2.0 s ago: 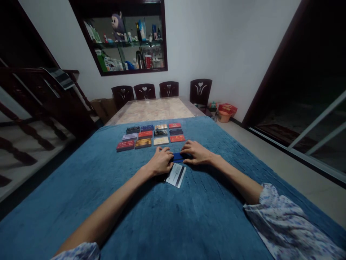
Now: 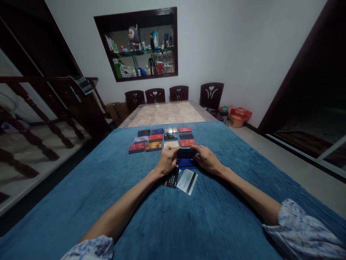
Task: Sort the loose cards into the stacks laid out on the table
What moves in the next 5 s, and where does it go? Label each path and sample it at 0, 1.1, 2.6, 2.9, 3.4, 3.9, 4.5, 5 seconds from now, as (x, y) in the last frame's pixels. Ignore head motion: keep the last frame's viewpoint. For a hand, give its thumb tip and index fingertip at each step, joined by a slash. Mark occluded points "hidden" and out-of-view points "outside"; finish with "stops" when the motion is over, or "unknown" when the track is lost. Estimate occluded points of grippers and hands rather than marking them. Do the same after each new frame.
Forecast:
blue card with white lettering: (186, 153) (184, 151) (158, 135) (158, 132) stops
left hand: (175, 156)/(182, 149) (173, 156)/(178, 144) (154, 142)/(156, 137) (153, 137)/(156, 133) stops
right hand: (195, 156)/(190, 150) (193, 155)/(187, 145) (166, 140)/(164, 135) (164, 136)/(163, 132) stops

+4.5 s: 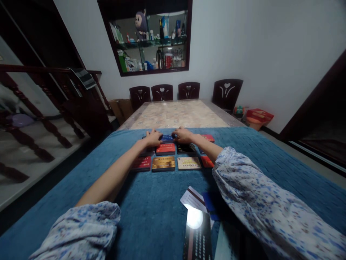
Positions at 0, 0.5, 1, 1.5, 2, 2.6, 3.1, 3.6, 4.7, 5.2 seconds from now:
black card with white lettering: (198, 235) (198, 235) (198, 235) (198, 235) (198, 235) (198, 235) (194, 236) (175, 219) (171, 205) (170, 205)
left hand: (161, 141)/(163, 138) (160, 142)/(164, 136) (160, 142)/(164, 137) (164, 158)/(166, 160) (176, 187)/(179, 189) outside/(201, 232) outside/(195, 226) (167, 243)/(173, 225) (154, 212)/(163, 215) (154, 206)/(161, 204)
right hand: (175, 140)/(171, 137) (175, 141)/(171, 135) (177, 139)/(173, 137) (180, 149)/(179, 151) (192, 175)/(189, 177) (199, 207)/(193, 209) (200, 212)/(188, 214) (193, 221)/(181, 218) (184, 201)/(178, 198) (186, 203)/(179, 197)

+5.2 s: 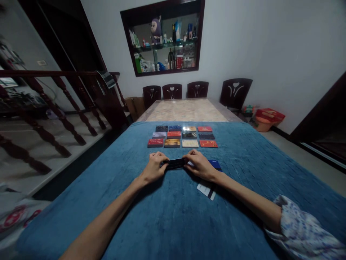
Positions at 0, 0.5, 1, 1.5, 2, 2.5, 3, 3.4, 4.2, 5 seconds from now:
black card with white lettering: (176, 164) (173, 157) (175, 158) (171, 160) (172, 160) (171, 159) (171, 160) (170, 159) (163, 133) (160, 126)
left hand: (166, 164)/(170, 164) (168, 163)/(171, 162) (162, 159)/(166, 155) (163, 160)/(167, 158) (163, 165)/(168, 156) (164, 166)/(168, 154) (165, 167)/(169, 154) (163, 166)/(168, 155) (159, 140)/(162, 134) (157, 131)/(159, 128)
right hand: (186, 165)/(182, 162) (179, 157)/(179, 157) (178, 153)/(176, 153) (178, 158)/(175, 156) (181, 165)/(175, 155) (180, 165)/(175, 154) (180, 166)/(177, 156) (178, 166)/(176, 155) (169, 140)/(169, 133) (167, 131)/(166, 127)

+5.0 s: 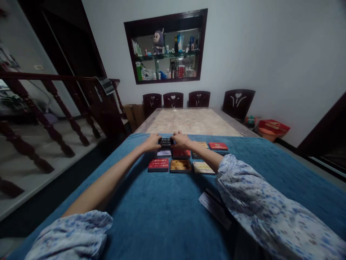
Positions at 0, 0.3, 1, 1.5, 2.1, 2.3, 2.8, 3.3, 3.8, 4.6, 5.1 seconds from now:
lavender card: (215, 209) (215, 209) (215, 209) (215, 209) (215, 209) (215, 209) (215, 209) (215, 209) (207, 205) (198, 200) (194, 195)
left hand: (159, 146)/(162, 142) (160, 145)/(163, 142) (160, 146)/(162, 146) (159, 146)/(164, 142) (163, 141)/(165, 140) (165, 146)/(169, 147) (182, 170)/(186, 172) (205, 205)/(212, 192) (203, 207)/(206, 196) (186, 196)/(188, 195) (178, 194)/(189, 184)
right hand: (172, 147)/(171, 142) (172, 146)/(171, 141) (171, 146)/(171, 143) (171, 146)/(170, 142) (177, 143)/(175, 142) (181, 145)/(180, 146) (195, 161)/(195, 164) (211, 179)/(208, 179) (210, 199)/(207, 193) (203, 197)/(198, 196) (203, 194)/(195, 185)

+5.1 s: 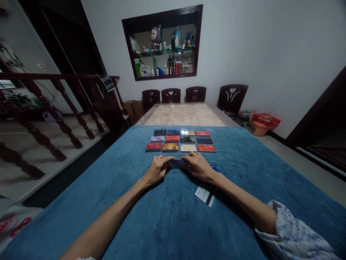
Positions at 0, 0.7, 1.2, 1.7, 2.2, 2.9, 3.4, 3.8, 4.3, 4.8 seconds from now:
lavender card: (177, 164) (178, 161) (182, 158) (179, 163) (175, 164) (174, 163) (175, 163) (175, 163) (175, 163) (169, 156)
left hand: (167, 165)/(175, 158) (169, 165)/(174, 162) (170, 165)/(175, 158) (171, 162)/(175, 161) (168, 164)/(169, 165) (165, 165)/(171, 158) (168, 167)/(172, 158) (169, 170)/(172, 158) (168, 169)/(173, 158) (162, 161)/(168, 152)
right hand: (185, 166)/(180, 160) (187, 162)/(185, 161) (186, 155)/(181, 154) (181, 159)/(174, 159) (185, 163)/(180, 160) (184, 167)/(178, 158) (183, 167)/(178, 156) (182, 169)/(180, 157) (181, 169)/(180, 159) (175, 162)/(174, 153)

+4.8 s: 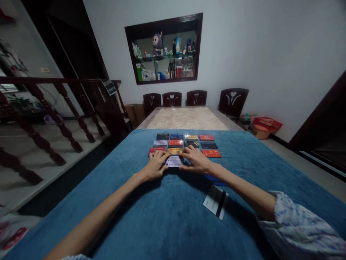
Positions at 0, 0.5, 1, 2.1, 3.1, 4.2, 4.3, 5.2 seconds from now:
lavender card: (174, 161) (163, 146) (160, 141) (160, 142) stops
left hand: (166, 167)/(172, 157) (158, 152)/(162, 146) (155, 146)/(158, 141) (155, 146)/(158, 142) (157, 142)/(158, 143) (189, 162)/(190, 164) (192, 164)/(193, 167) (204, 183)/(211, 177)
right hand: (180, 168)/(178, 158) (169, 153)/(171, 148) (166, 146)/(167, 143) (166, 147)/(166, 144) (173, 141)/(172, 140) (205, 159)/(205, 160) (210, 162)/(210, 163) (224, 185)/(216, 174)

